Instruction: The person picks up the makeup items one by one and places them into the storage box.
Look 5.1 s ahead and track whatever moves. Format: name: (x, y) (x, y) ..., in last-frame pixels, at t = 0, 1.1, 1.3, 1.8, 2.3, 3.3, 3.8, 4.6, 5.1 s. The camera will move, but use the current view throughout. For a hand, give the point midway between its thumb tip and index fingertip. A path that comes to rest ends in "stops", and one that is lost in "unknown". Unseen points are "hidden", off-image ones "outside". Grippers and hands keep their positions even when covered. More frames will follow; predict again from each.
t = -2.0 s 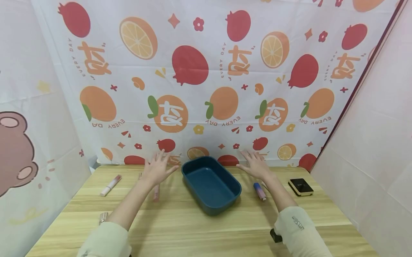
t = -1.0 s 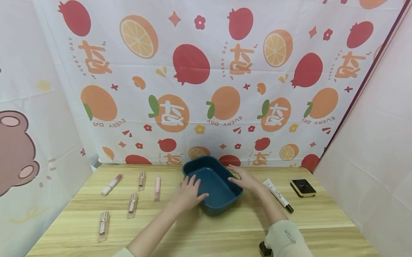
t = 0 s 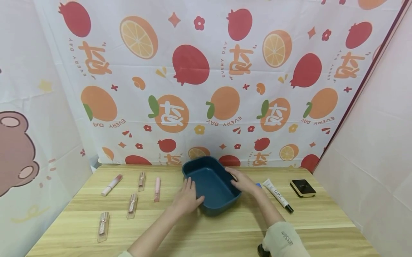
left hand: (187, 190) (177, 186) (177, 185) (177, 184) (177, 183) (180, 184) stops

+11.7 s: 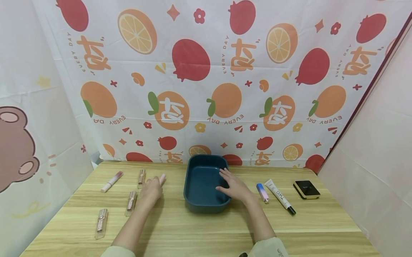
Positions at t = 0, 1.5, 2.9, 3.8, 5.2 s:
pale pink lip gloss tube: (160, 182) (165, 179) (173, 173) (180, 173) (188, 175)
left hand: (146, 186) (153, 180) (161, 175) (168, 175) (176, 178)

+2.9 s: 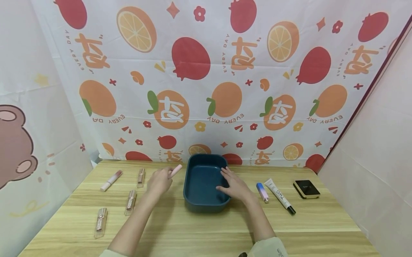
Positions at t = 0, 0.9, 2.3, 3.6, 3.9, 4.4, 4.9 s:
pale pink lip gloss tube: (173, 173) (180, 172) (188, 175) (197, 180) (199, 182) (202, 186) (205, 190)
left hand: (160, 175) (167, 174) (175, 177) (185, 184) (186, 186) (189, 189) (193, 192)

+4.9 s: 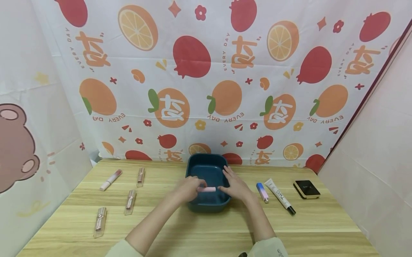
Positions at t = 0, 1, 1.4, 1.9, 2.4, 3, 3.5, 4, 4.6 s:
pale pink lip gloss tube: (205, 189) (208, 196) (205, 203) (200, 202) stops
left hand: (193, 191) (195, 198) (196, 196) (195, 195) (194, 193) (193, 190) (184, 185) (172, 181) (152, 179)

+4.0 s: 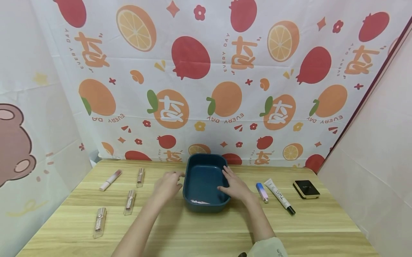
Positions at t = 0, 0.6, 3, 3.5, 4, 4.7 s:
rose gold lipstick in clear case: (129, 202) (129, 202) hidden hidden hidden (156, 187)
left hand: (172, 182) (152, 179) unknown

